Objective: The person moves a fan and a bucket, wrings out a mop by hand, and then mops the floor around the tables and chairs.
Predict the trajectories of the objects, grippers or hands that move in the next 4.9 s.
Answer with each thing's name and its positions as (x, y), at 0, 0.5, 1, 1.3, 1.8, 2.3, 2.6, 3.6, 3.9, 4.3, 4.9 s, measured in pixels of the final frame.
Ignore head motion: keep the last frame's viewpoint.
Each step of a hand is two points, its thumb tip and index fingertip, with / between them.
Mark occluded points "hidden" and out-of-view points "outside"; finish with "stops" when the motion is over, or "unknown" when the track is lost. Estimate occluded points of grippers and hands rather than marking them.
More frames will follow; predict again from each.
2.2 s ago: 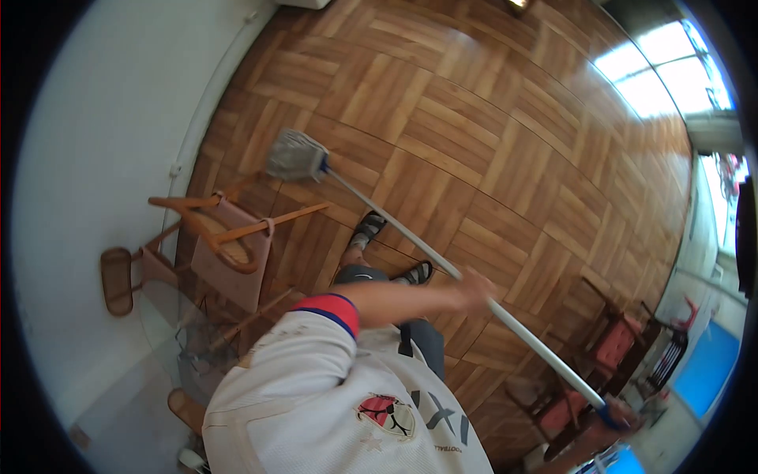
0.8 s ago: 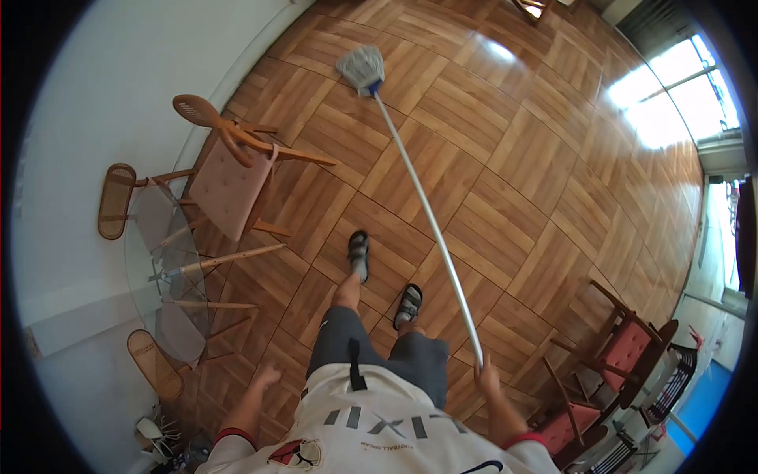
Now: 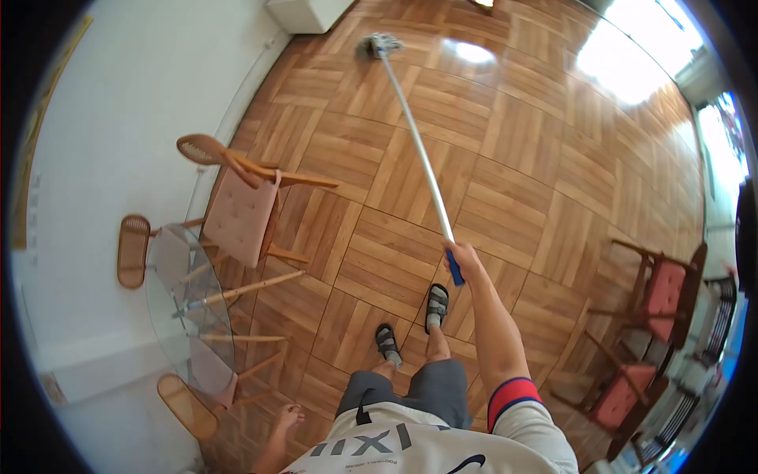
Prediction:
string mop with white handle: (412, 126) (461, 296) (471, 212) (481, 95) (475, 217) (480, 239) (518, 113) (504, 273) (551, 138) (552, 181) hidden
left hand: (299, 406)/(299, 407) (295, 396)/(296, 397) (306, 395)/(308, 397) (307, 394)/(308, 394) (305, 387)/(307, 388) (304, 395)/(306, 398) (311, 392)/(312, 391) (326, 411)/(328, 413) (338, 405)/(340, 406) (335, 392)/(336, 392) unknown
right hand: (447, 249)/(448, 258) (460, 468)/(457, 471) (460, 394)/(461, 400) (490, 185)/(493, 191) (464, 413)/(466, 408) (447, 427)/(451, 429) (516, 198)/(519, 203) (462, 447)/(462, 453) (540, 238)/(543, 241) (531, 320)/(534, 319) unknown

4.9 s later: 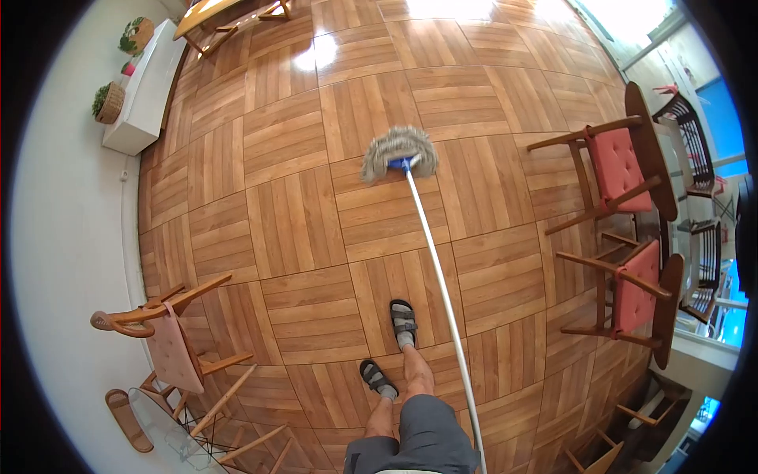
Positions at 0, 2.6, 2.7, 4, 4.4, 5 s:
string mop with white handle: hidden (505, 297) (520, 271) (515, 235) (487, 263) (454, 293)

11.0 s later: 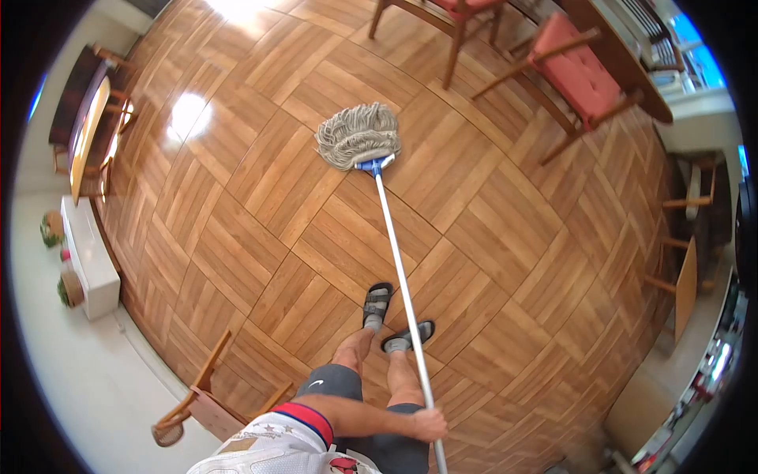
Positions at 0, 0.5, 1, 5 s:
string mop with white handle: hidden (405, 245) (382, 238) (480, 411)

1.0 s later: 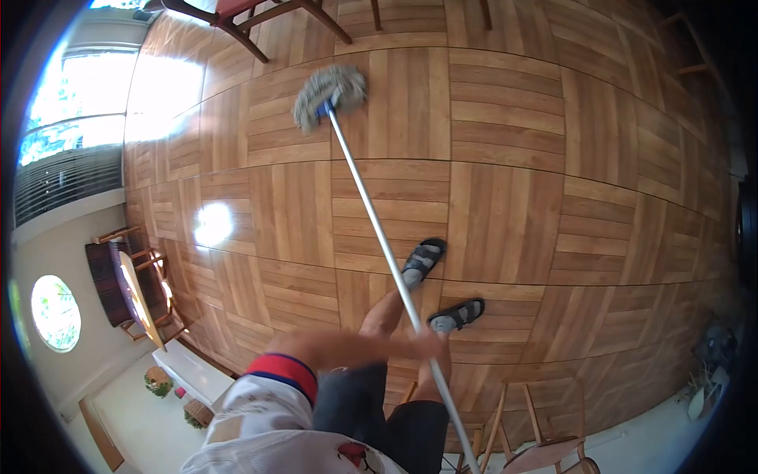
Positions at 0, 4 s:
string mop with white handle: (368, 207) (546, 350)
left hand: (416, 313)/(415, 308) outside

